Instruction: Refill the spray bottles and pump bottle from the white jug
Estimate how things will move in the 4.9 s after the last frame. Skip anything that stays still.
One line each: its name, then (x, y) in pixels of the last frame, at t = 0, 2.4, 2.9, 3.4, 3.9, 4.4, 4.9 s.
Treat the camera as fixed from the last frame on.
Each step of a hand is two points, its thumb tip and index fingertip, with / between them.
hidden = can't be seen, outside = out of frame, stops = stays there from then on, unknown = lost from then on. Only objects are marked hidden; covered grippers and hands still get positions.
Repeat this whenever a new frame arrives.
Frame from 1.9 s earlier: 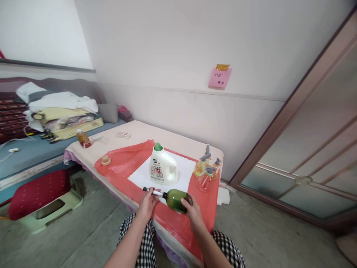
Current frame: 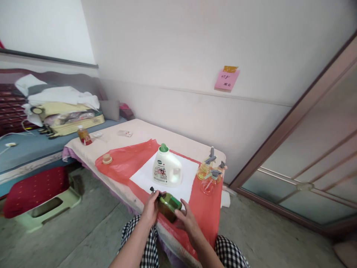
green pump bottle: (169, 205) (153, 146) stops
clear pink spray bottle: (208, 186) (208, 186) (208, 186) (208, 186) (208, 186) (203, 215) (188, 254)
grey spray head with mint trigger: (214, 173) (214, 173) (214, 173) (214, 173) (214, 173) (195, 188) (171, 212)
left hand: (160, 190)/(161, 192) (156, 142)/(152, 138) unknown

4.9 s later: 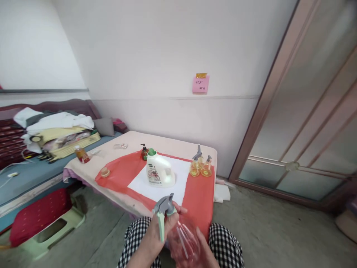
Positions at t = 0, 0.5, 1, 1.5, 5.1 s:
clear pink spray bottle: (183, 242) (183, 246) (182, 235) (180, 225) (177, 164)
grey spray head with mint trigger: (164, 207) (159, 211) (157, 206) (150, 196) (138, 202)
left hand: (177, 215)/(179, 209) (168, 217)/(171, 215) (166, 205)/(168, 204) (160, 194)/(162, 195) (142, 195)/(144, 199)
right hand: (196, 225)/(174, 235) (197, 231)/(172, 237) (196, 226)/(174, 228) (193, 219)/(177, 216) (177, 159)/(179, 158)

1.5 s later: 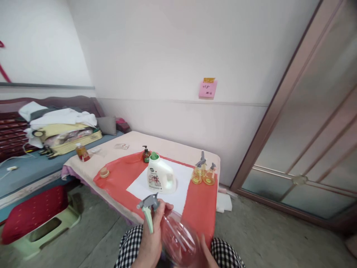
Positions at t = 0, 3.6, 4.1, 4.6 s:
clear pink spray bottle: (180, 238) (178, 170) (197, 225) (184, 230)
grey spray head with mint trigger: (150, 203) (136, 208) (132, 198) (147, 208)
left hand: (162, 204)/(163, 205) (142, 202)/(142, 206) (142, 190)/(144, 193) (158, 204)/(164, 206)
right hand: (197, 236)/(178, 230) (181, 166)/(183, 165) (210, 221)/(206, 213) (203, 235)/(201, 218)

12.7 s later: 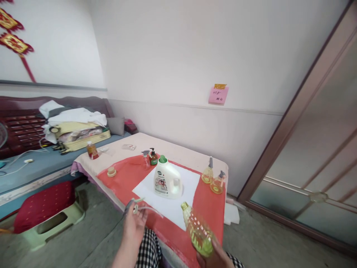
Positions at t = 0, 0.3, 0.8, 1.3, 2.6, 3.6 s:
ribbed yellow spray bottle: hidden (188, 181) (179, 160) (171, 150) (189, 183) (195, 228)
grey spray head with pale trigger: (132, 206) (138, 209) (138, 208) (136, 208) (137, 210) (162, 202)
left hand: (135, 202)/(138, 202) (143, 208)/(143, 209) (143, 209)/(142, 211) (142, 208)/(141, 210) (144, 208)/(143, 211) (170, 203)/(171, 201)

